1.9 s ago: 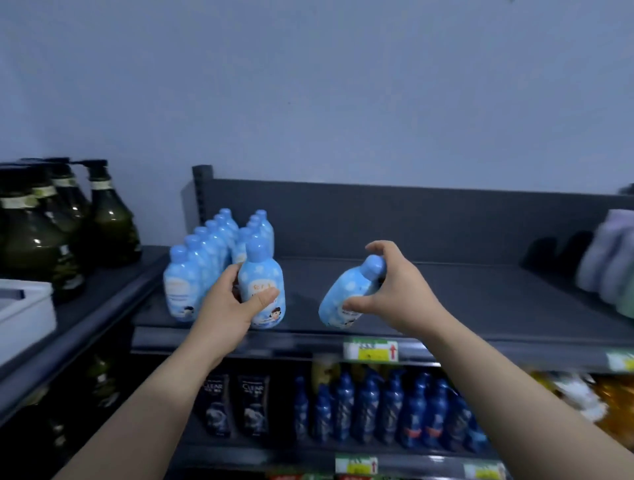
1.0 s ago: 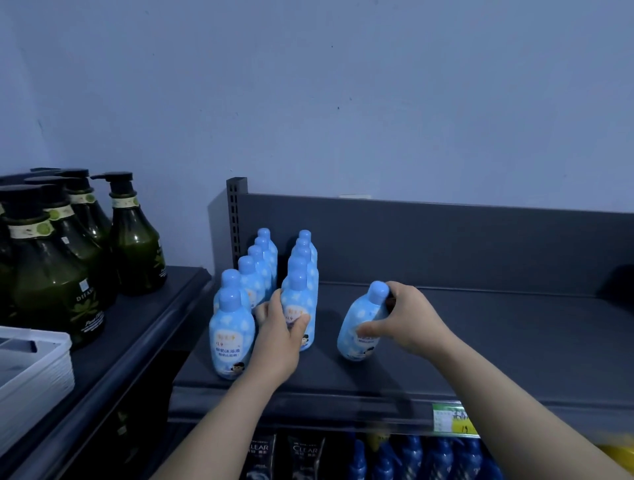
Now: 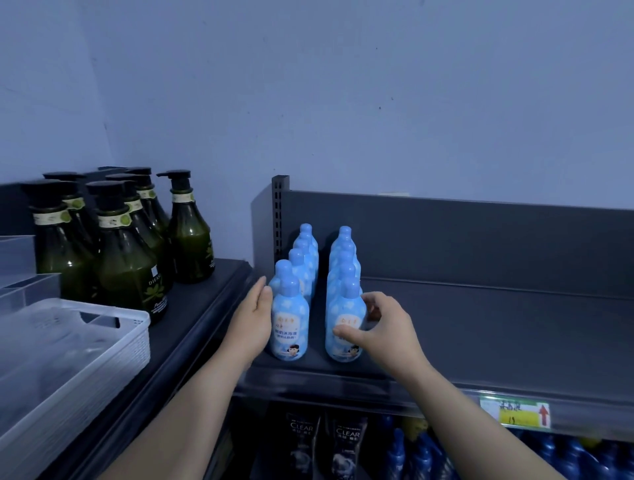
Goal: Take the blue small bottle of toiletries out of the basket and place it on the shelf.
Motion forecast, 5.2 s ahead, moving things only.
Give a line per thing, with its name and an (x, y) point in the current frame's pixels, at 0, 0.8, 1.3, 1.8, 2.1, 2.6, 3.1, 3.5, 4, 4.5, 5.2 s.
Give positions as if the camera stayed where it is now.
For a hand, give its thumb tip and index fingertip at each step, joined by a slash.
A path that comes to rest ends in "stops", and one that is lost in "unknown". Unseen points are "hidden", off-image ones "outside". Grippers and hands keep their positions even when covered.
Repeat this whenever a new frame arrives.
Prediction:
left hand: (268, 285)/(266, 272) (311, 334)/(289, 291) (277, 273)/(286, 267) (296, 334)/(285, 300) (295, 334)/(286, 297) (295, 327)/(276, 292) (389, 338)/(382, 316) outside outside outside outside
right hand: (335, 331)/(353, 303) (332, 346)/(354, 326) (348, 275)/(352, 265) (293, 267)/(292, 261) (290, 266)/(289, 258) (337, 240)/(328, 240) (457, 332)/(449, 306) outside outside outside outside

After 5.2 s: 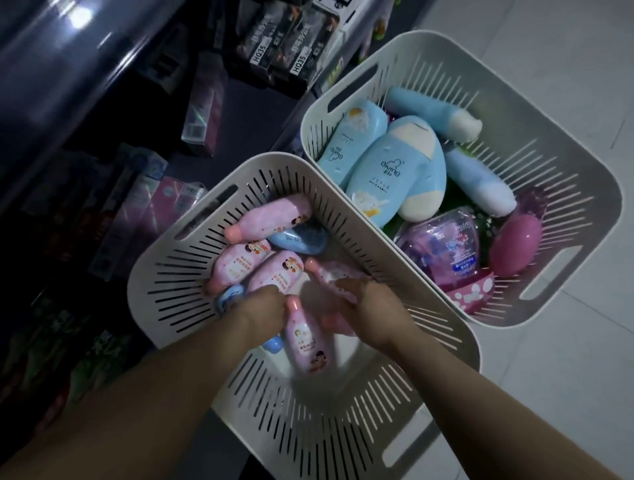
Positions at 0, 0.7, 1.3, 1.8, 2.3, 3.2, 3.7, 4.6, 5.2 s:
small blue bottle: (238, 305) (258, 268) (211, 269) hidden hidden hidden hidden hidden hidden
small blue bottle: (299, 238) (295, 246) (296, 252) hidden hidden hidden hidden hidden hidden
left hand: (268, 315)/(276, 306) (266, 291)/(245, 251) (225, 299)/(169, 263) unknown
right hand: (338, 304)/(336, 298) (296, 258)/(294, 243) (306, 281)/(312, 253) unknown

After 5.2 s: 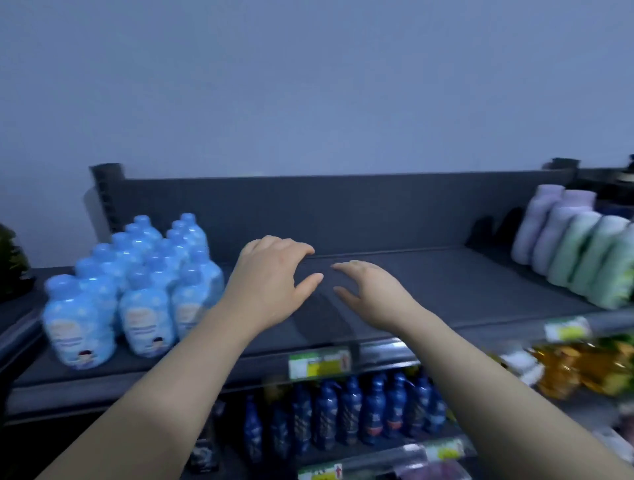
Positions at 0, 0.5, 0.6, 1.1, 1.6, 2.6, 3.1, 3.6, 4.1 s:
small pink bottle: outside outside outside outside outside outside (535, 455) (412, 342) (246, 300)
small pink bottle: outside outside outside outside outside outside outside (487, 333) (332, 270)
left hand: (322, 269)/(316, 245) (562, 422)/(543, 399) (583, 459)/(560, 436) outside outside outside (544, 462)/(532, 427) (422, 349)/(405, 312) (260, 309)/(245, 277)
right hand: (334, 284)/(333, 260) (586, 437)/(571, 408) outside/(600, 455) outside outside outside outside/(576, 473) (487, 333)/(481, 314) (333, 271)/(334, 255)

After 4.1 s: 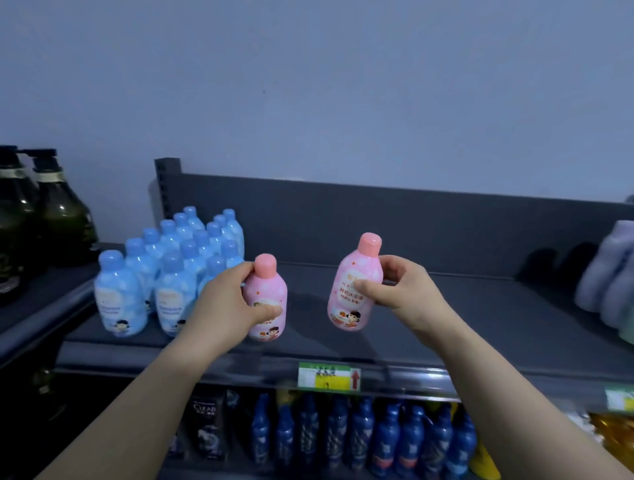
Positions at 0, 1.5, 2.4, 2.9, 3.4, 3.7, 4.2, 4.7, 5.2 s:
small pink bottle: (355, 284) (282, 275) hidden hidden hidden hidden hidden hidden hidden
left hand: (278, 312)/(269, 278) (253, 289)/(248, 261) (321, 275)/(320, 260) outside/(572, 461) outside outside outside outside outside
right hand: (355, 286)/(359, 269) (275, 289)/(285, 273) (351, 292)/(356, 264) outside outside outside outside outside outside

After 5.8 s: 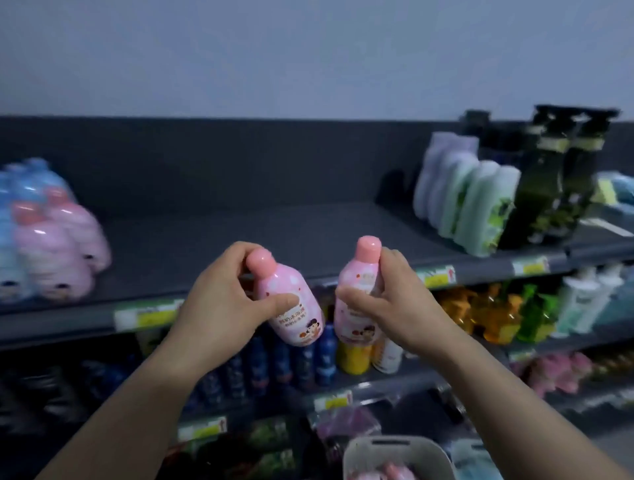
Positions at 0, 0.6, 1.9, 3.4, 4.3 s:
small pink bottle: (286, 300) (85, 142) (143, 196) (137, 183) (137, 183)
small pink bottle: (359, 293) (171, 168) (143, 195) (122, 196) (122, 196)
left hand: (291, 304)/(274, 271) (78, 132)/(60, 100) (136, 190)/(130, 163) (275, 199)/(272, 195) (400, 473)/(393, 473)
right hand: (339, 287)/(357, 270) (168, 145)/(182, 149) (142, 193)/(150, 185) (293, 221)/(302, 204) outside/(437, 469)

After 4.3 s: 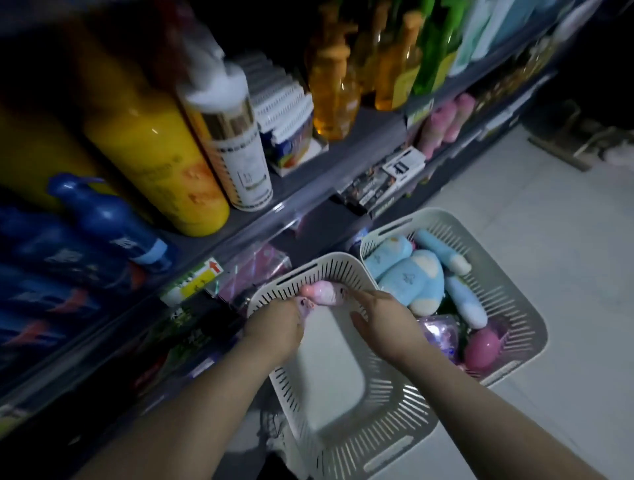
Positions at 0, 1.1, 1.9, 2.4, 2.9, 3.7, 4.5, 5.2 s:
small pink bottle: (302, 307) (304, 321) (295, 310) (226, 270) hidden hidden hidden hidden
small pink bottle: (324, 292) (319, 295) (327, 290) (332, 189) hidden hidden hidden hidden
left hand: (306, 312)/(300, 313) (306, 322)/(293, 317) (305, 323)/(290, 301) (264, 278)/(198, 215) unknown
right hand: (353, 310)/(345, 286) (334, 300)/(328, 285) (327, 289)/(329, 287) (300, 195)/(342, 163) unknown

